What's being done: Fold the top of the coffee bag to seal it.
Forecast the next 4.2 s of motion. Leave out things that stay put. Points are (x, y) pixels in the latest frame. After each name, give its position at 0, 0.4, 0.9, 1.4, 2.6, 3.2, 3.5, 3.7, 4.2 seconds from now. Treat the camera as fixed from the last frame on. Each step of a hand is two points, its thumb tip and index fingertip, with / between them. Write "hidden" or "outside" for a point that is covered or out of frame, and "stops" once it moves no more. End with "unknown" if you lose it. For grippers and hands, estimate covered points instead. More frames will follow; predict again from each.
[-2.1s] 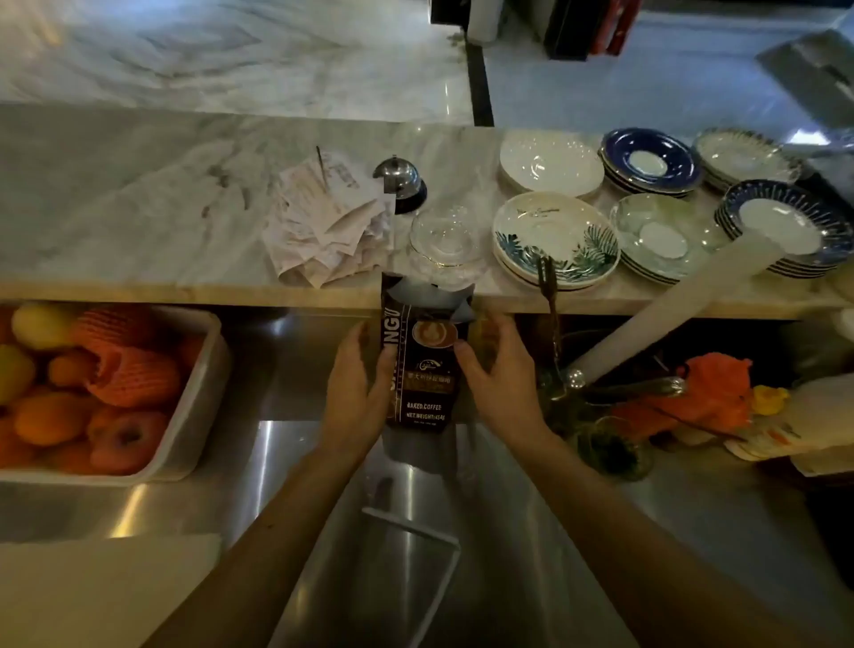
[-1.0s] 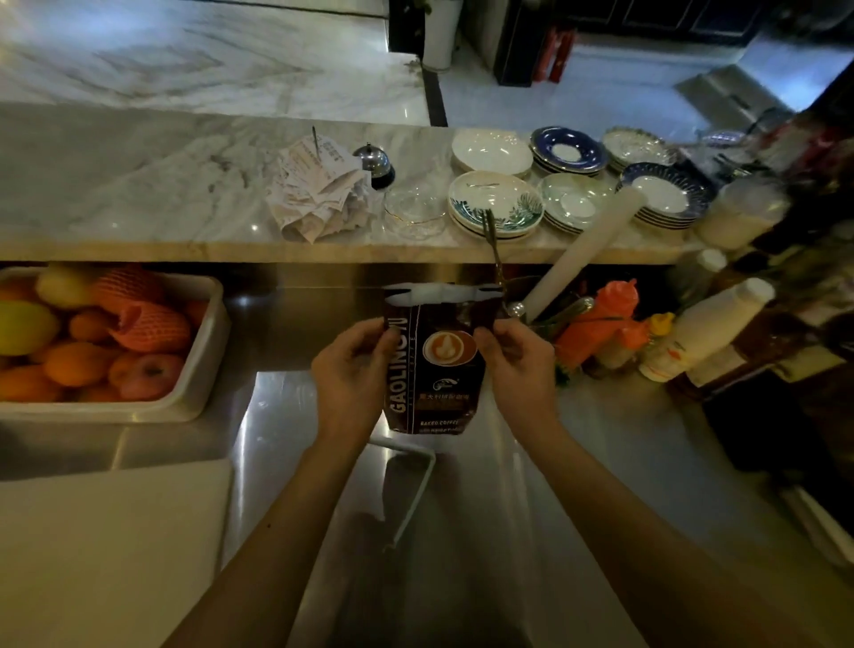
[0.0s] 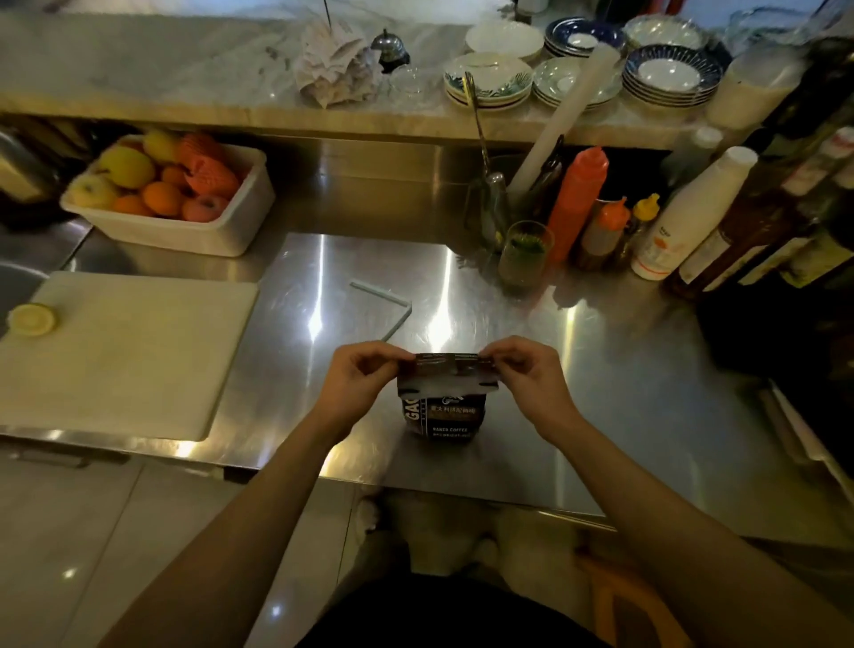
left hand: (396, 363)/(412, 356) (422, 370)/(415, 365) (428, 371)/(428, 362) (441, 363)/(441, 363) (431, 365)/(434, 362) (426, 361)/(429, 351) (405, 360)/(422, 355) (413, 360)/(424, 358) (422, 355)/(428, 348)
right hand: (492, 366)/(479, 355) (496, 369)/(481, 360) (452, 365)/(448, 358) (454, 367)/(452, 367) (458, 374)/(483, 364) (468, 354)/(466, 361) (484, 358)/(469, 366) (489, 363)/(473, 368) (482, 352)/(471, 358)

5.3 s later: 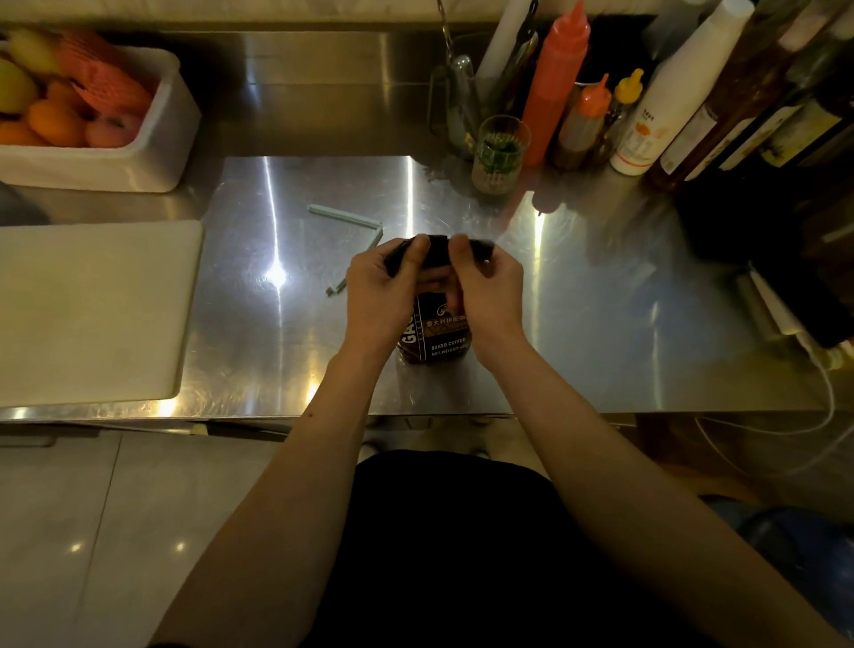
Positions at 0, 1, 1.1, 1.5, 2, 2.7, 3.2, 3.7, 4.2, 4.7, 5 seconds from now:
black coffee bag: (435, 310) (480, 264) (476, 265) (473, 280) (476, 286) (476, 282) (475, 286) (472, 291) (474, 291) (477, 294) (470, 290)
left hand: (419, 237)/(435, 242) (453, 241)/(434, 213) (455, 229)/(452, 219) (427, 210)/(468, 243) (466, 260)/(462, 232) (456, 227)/(456, 229) (468, 239)/(471, 241) (450, 247)/(466, 245) (452, 265)/(459, 257) (460, 269)/(459, 267) (448, 280)/(448, 264)
right hand: (455, 237)/(446, 256) (541, 208)/(502, 232) (531, 211)/(494, 235) (536, 199)/(493, 236) (504, 260)/(497, 248) (506, 233)/(502, 237) (493, 241)/(487, 241) (494, 243)/(481, 251) (496, 253)/(488, 242) (505, 274)/(504, 263) (495, 260)/(496, 258)

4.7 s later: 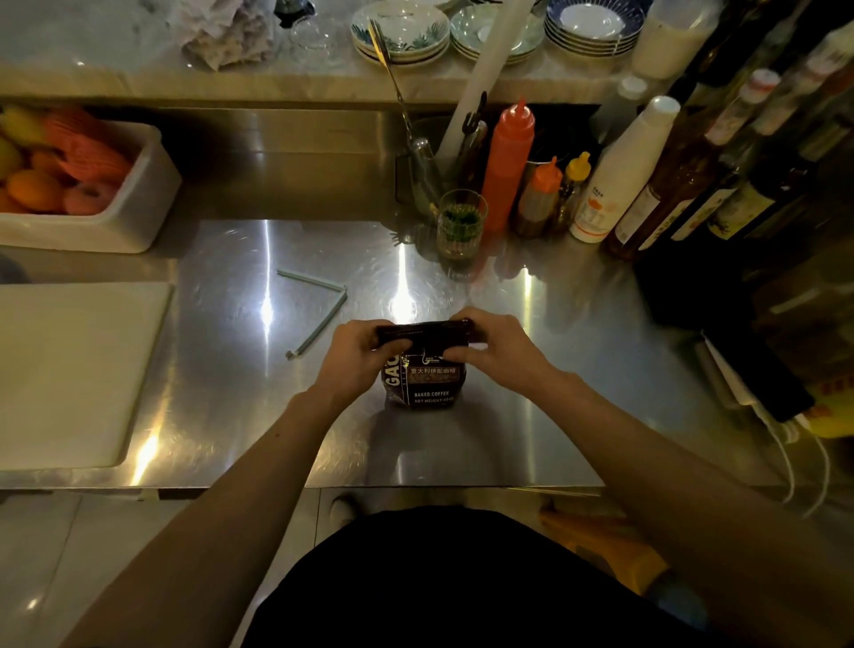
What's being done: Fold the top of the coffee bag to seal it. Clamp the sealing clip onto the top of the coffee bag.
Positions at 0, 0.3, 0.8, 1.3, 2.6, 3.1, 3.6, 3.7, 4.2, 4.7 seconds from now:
black coffee bag: (424, 366) (417, 363) (265, 332) (168, 316) (356, 346) stops
light blue sealing clip: (330, 302) (330, 302) (330, 302) (340, 302) (397, 319) (364, 324) (352, 332) stops
left hand: (407, 341)/(407, 339) (395, 353)/(395, 337) (238, 315)/(237, 298) (149, 310)/(142, 289) (333, 333)/(338, 314) (331, 332)/(335, 316) (334, 331)/(332, 314) (333, 332)/(331, 315) (338, 340)/(333, 319) (310, 336)/(310, 317)
right hand: (452, 348)/(451, 336) (442, 333)/(443, 332) (298, 300)/(293, 287) (333, 316)/(328, 305) (416, 320)/(412, 312) (395, 315)/(397, 302) (383, 317)/(386, 298) (380, 319)/(381, 299) (380, 324)/(376, 303) (382, 322)/(374, 301)

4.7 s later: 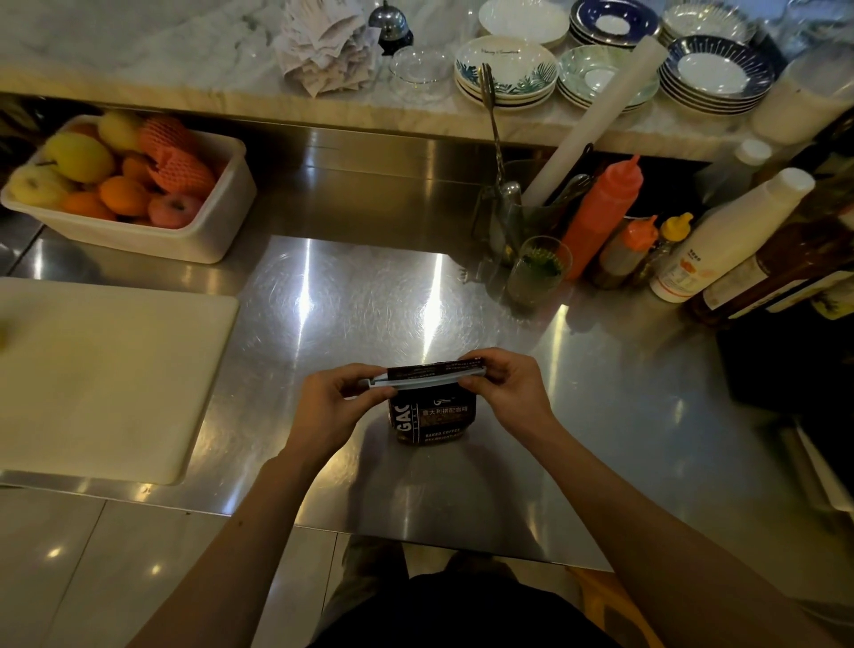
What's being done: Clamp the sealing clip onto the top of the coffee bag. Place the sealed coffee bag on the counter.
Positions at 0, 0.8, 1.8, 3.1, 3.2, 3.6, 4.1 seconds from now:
black coffee bag: (432, 405) (432, 405) (432, 411) (357, 356) (344, 348) (238, 398) outside
light blue sealing clip: (426, 379) (425, 381) (424, 386) (344, 333) (331, 326) (208, 377) outside
left hand: (389, 390)/(392, 372) (388, 386)/(390, 377) (410, 384)/(412, 373) (312, 345)/(303, 330) (297, 337)/(287, 323) (167, 412)/(147, 403) outside
right hand: (462, 381)/(459, 362) (462, 379)/(458, 361) (437, 379)/(430, 376) (402, 335)/(396, 314) (392, 327)/(384, 305) (278, 347)/(262, 319) outside

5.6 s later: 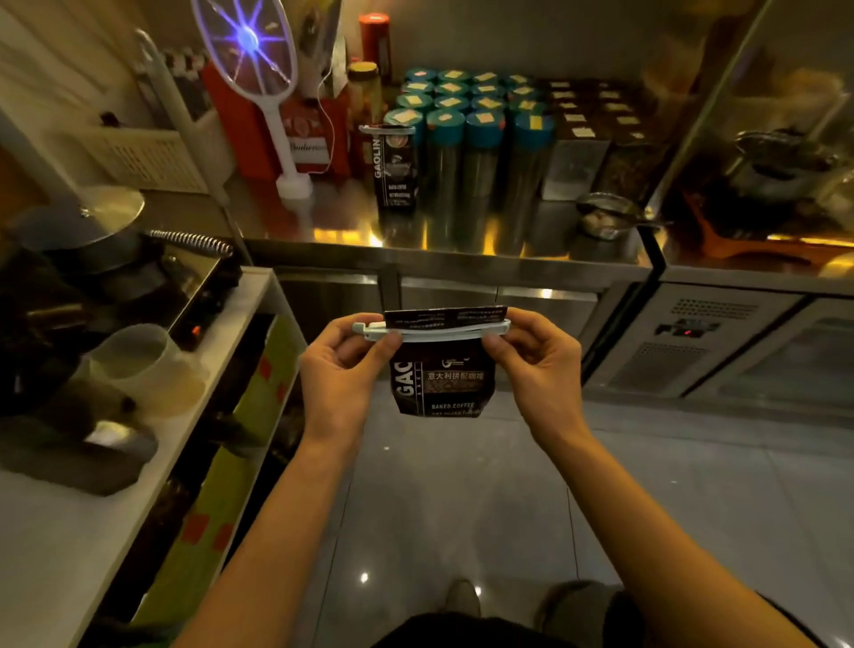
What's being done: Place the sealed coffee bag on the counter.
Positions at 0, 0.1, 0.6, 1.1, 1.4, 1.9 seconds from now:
black coffee bag: (444, 363) (445, 326) (403, 191) (397, 163) (400, 164) (395, 182)
light blue sealing clip: (434, 331) (434, 298) (398, 174) (393, 150) (396, 152) (391, 167)
left hand: (398, 335)/(383, 316) (402, 289)/(387, 275) (376, 173)/(366, 167) (376, 146)/(366, 143) (380, 151)/(372, 148) (390, 185)/(376, 182)
right hand: (486, 338)/(495, 312) (482, 293)/(488, 271) (429, 177)/(430, 164) (417, 152)/(418, 146) (418, 158)/(419, 148) (407, 180)/(412, 171)

